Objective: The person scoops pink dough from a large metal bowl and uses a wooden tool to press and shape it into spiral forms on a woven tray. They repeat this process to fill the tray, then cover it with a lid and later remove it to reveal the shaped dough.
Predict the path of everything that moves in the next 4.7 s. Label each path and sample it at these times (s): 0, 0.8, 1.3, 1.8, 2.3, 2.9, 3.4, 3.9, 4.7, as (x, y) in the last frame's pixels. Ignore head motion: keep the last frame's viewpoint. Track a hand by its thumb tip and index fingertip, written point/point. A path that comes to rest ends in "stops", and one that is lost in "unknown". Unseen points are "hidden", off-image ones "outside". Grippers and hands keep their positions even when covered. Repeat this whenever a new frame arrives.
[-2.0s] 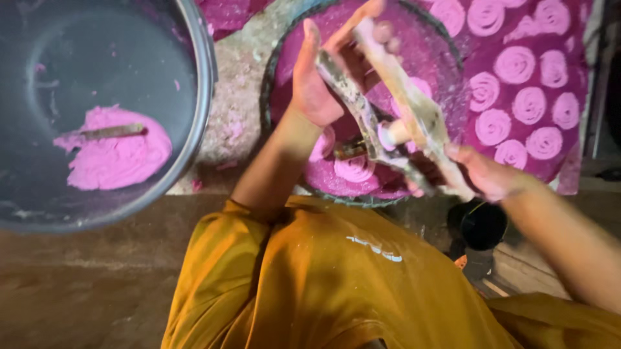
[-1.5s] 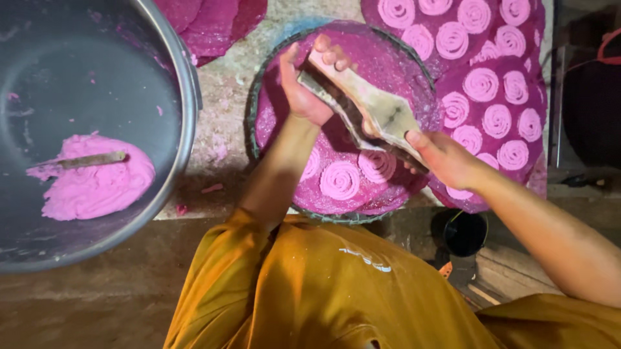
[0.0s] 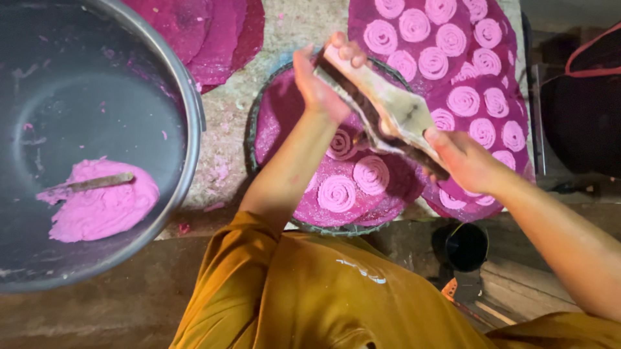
wooden dough press base with brass barrel: (374, 131) (395, 139) (428, 159) (431, 126) (452, 158) (454, 150) (338, 153) (318, 143) (326, 147)
wooden press lever with white plunger: (400, 111) (432, 129) (463, 156) (461, 127) (484, 167) (485, 161) (362, 140) (336, 128) (345, 129)
round woven tray lined with magenta mesh: (338, 143) (338, 143) (338, 143) (338, 143) (338, 143) (339, 136) (352, 138) stops
left hand: (309, 42)/(334, 47) (338, 53)/(382, 47) (380, 164)/(396, 139) (368, 123)/(377, 110) (343, 117)/(346, 112) (276, 104)/(261, 86) (265, 83)/(309, 63) (232, 72)/(258, 91) (229, 61)/(263, 83)
right hand: (430, 130)/(421, 163) (467, 158)/(435, 180) (493, 190)/(452, 200) (472, 162)/(438, 165) (477, 204)/(438, 185) (480, 201)/(437, 181) (394, 157)/(379, 179) (361, 143)/(361, 150) (376, 144)/(371, 154)

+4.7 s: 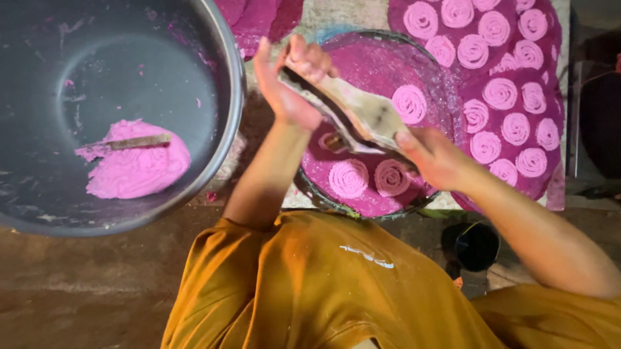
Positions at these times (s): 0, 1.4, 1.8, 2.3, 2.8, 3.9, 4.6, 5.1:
wooden dough press base with brass barrel: (349, 134) (372, 128) (408, 120) (440, 140) (460, 161) (327, 287) (2, 214) outside
wooden press lever with white plunger: (371, 116) (397, 116) (440, 116) (464, 140) (483, 167) (389, 304) (135, 234) outside
flat wooden spatula stick: (136, 142) (136, 142) (136, 142) (136, 142) (136, 142) (136, 142) (136, 142) (94, 122)
left hand: (260, 41)/(292, 64) (299, 40)/(326, 52) (363, 144)/(366, 132) (343, 110)/(349, 105) (326, 115)/(325, 109) (366, 266)/(391, 256) (36, 214)/(72, 190) outside
right hand: (401, 134)/(394, 146) (425, 138)/(415, 150) (469, 153)/(437, 154) (473, 184)/(433, 179) (482, 201)/(443, 194) (407, 263)/(406, 241) (188, 178)/(179, 171) (79, 138)/(65, 118)

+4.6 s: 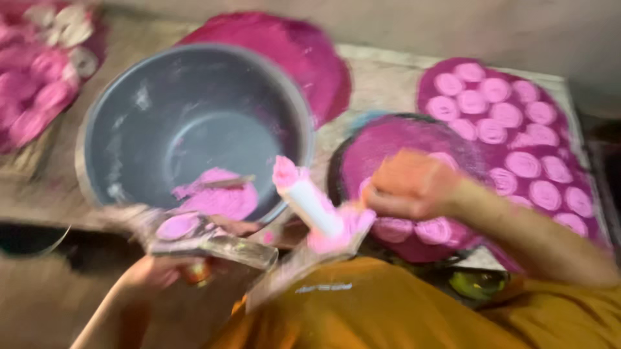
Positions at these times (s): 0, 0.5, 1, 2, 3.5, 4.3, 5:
wooden dough press base with brass barrel: (184, 236) (87, 209) (106, 218) (42, 193) (91, 187) (119, 186) (60, 165)
wooden press lever with white plunger: (325, 244) (75, 140) (97, 148) (9, 137) (105, 112) (135, 120) (24, 98)
flat wooden spatula stick: (226, 182) (227, 177) (232, 146) (224, 157) (199, 158) (187, 164) (168, 172)
left hand: (210, 237)/(226, 223) (126, 193)/(104, 180) (133, 193)/(97, 174) (69, 172)/(31, 167) (130, 179)/(69, 133) (148, 175)/(110, 135) (92, 153)/(48, 126)
right hand: (367, 204)/(367, 197) (217, 187)/(209, 172) (227, 157)/(227, 153) (210, 150)/(208, 150) (147, 178)/(140, 167) (132, 184)/(129, 173) (171, 180)/(154, 165)

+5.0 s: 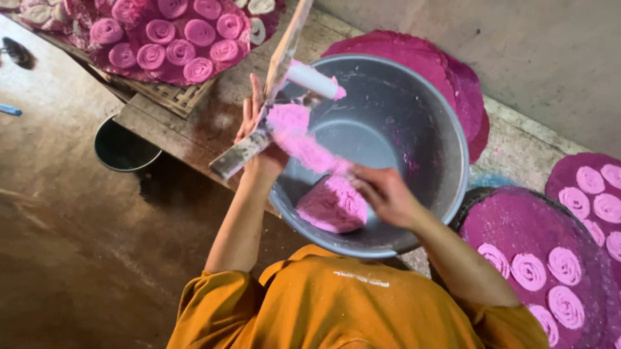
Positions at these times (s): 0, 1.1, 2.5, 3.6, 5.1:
wooden dough press base with brass barrel: (274, 128) (426, 244) (565, 336) outside (551, 272)
wooden press lever with white plunger: (281, 63) (579, 229) outside outside (594, 281)
flat wooden spatula stick: (330, 163) hidden (386, 205) stops
round woven tray lined with magenta mesh: (529, 271) (529, 271) (529, 271) (515, 266) (556, 271)
left hand: (300, 127)/(284, 92) (451, 278)/(467, 246) outside (467, 223)/(464, 212) (536, 188)/(555, 205)
right hand: (353, 178)/(344, 158) outside/(575, 164) outside outside (611, 323)/(568, 333)

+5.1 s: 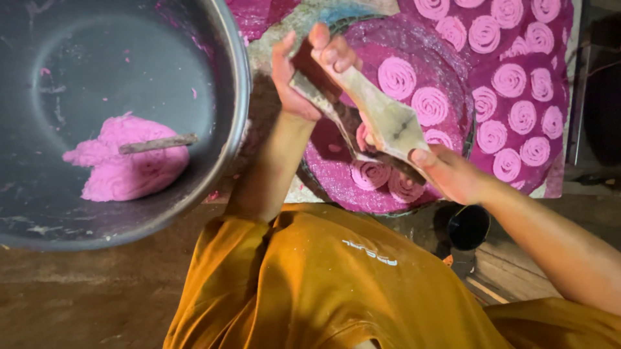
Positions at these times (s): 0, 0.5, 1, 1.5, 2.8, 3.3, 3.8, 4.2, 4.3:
wooden dough press base with brass barrel: (351, 131) (358, 123) (367, 118) (373, 115) (355, 76) (437, 122) (446, 129) (451, 126) (441, 120)
wooden press lever with white plunger: (390, 121) (403, 113) (409, 106) (418, 106) (396, 75) (485, 137) (495, 146) (495, 144) (487, 133)
left hand: (288, 35)/(314, 50) (290, 9)/(325, 30) outside/(333, 22) outside/(345, 23) (316, 100)/(314, 72) (311, 161)/(313, 149) (304, 172)/(315, 161) (299, 116)/(288, 96) (306, 109)/(293, 85)
right hand: (419, 153)/(400, 172) (432, 145)/(403, 159) (436, 140)/(411, 160) (444, 139)/(422, 164) (420, 121)/(386, 114) (477, 184)/(426, 149) (479, 196)/(440, 156) (490, 193)/(437, 155) (493, 182)/(428, 153)

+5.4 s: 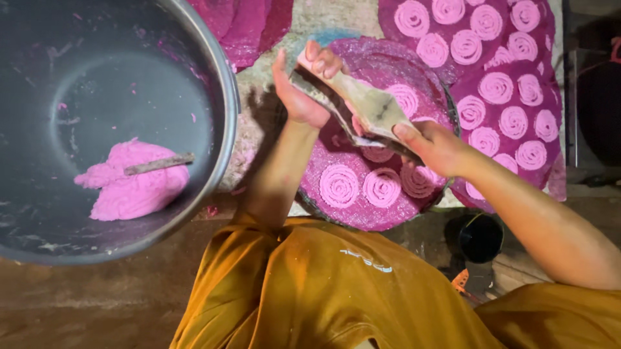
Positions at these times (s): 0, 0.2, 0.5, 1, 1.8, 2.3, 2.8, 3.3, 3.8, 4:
wooden dough press base with brass barrel: (349, 126) (344, 127) (369, 117) (369, 116) (351, 105) (393, 114) (430, 117) (444, 136) (472, 150) (482, 155)
wooden press lever with white plunger: (375, 109) (370, 110) (397, 101) (397, 102) (377, 88) (425, 103) (465, 108) (475, 136) (502, 154) (512, 160)
left hand: (276, 47)/(307, 59) (262, 41)/(298, 56) (292, 30)/(328, 44) (295, 31)/(329, 43) outside/(314, 20) (333, 17)/(366, 28) (382, 138)/(383, 135) (341, 104)/(339, 98) (314, 120)/(322, 116) (308, 125)/(319, 114)
right hand: (397, 128)/(393, 149) (394, 130)/(387, 155) (424, 123)/(416, 149) (423, 122)/(421, 157) (404, 115)/(401, 147) (449, 127)/(442, 151) (489, 147)/(460, 162) (484, 179)/(439, 167) (499, 197)/(448, 181) (508, 201)/(455, 184)

